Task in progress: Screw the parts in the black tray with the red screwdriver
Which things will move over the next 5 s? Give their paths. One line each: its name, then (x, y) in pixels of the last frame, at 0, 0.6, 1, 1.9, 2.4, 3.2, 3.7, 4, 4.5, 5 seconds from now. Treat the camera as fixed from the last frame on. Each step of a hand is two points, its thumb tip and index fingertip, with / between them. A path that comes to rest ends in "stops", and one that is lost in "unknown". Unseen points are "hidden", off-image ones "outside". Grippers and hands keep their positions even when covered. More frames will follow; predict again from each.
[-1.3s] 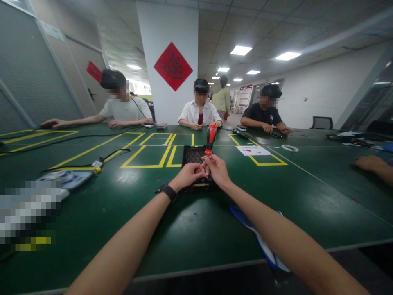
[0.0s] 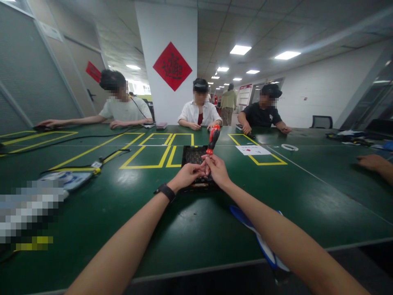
red and black screwdriver: (209, 152) (210, 152) (210, 153) (222, 154) (217, 158) (222, 157) stops
left hand: (206, 174)/(206, 176) (206, 174)/(204, 174) (206, 174)/(205, 174) (198, 165)/(201, 167) (194, 167)/(196, 166) (199, 170)/(199, 170) (197, 167)/(200, 163) (198, 170)/(199, 169) stops
right hand: (208, 157)/(203, 158) (207, 158)/(203, 158) (208, 158)/(203, 159) (215, 153)/(213, 149) (216, 154)/(215, 159) (227, 150)/(223, 156) (226, 149)/(225, 152) (222, 150)/(223, 153) (219, 151)/(221, 153) (219, 152)/(220, 152)

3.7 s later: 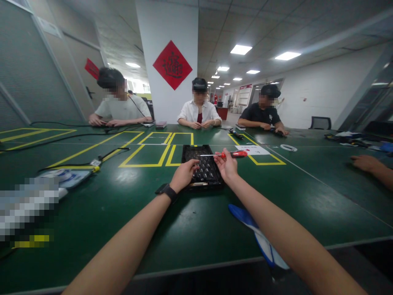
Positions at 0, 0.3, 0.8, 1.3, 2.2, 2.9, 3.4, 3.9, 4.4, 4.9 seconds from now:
red and black screwdriver: (223, 155) (225, 156) (223, 154) (222, 154) (223, 153) (217, 154) (224, 153) (224, 153) (225, 153) (214, 155)
left hand: (197, 167)/(200, 162) (198, 169)/(199, 168) (197, 171)/(197, 171) (198, 170)/(198, 171) (197, 170)/(198, 170) (198, 171)/(199, 171) stops
right hand: (225, 149)/(225, 152) (222, 150)/(223, 152) (219, 151)/(220, 152) (218, 151)/(220, 152) (218, 151)/(221, 151) (211, 155)/(214, 151) (219, 150)/(222, 150) (219, 150)/(222, 150) (220, 150)/(224, 149) (208, 158)/(209, 151)

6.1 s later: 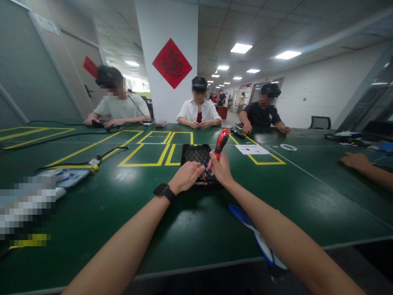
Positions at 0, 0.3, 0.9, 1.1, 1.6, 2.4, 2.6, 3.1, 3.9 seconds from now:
left hand: (205, 167)/(205, 180) (205, 168)/(205, 180) (206, 169)/(205, 182) (206, 168)/(205, 181) (211, 177)/(207, 173) (208, 176)/(205, 178) stops

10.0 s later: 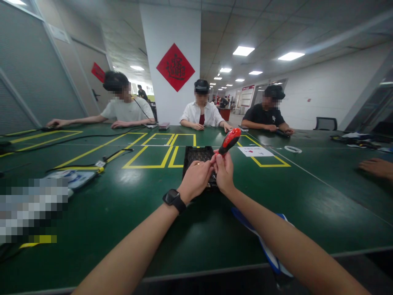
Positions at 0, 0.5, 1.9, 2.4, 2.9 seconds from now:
red and black screwdriver: (220, 152) (171, 155) (178, 164) stops
black tray of parts: (203, 169) (203, 169) (277, 168) (298, 180) (294, 178)
left hand: (212, 170)/(212, 170) (175, 161)/(173, 168) (179, 169)/(175, 173) (180, 169)/(177, 171) (183, 169)/(179, 175)

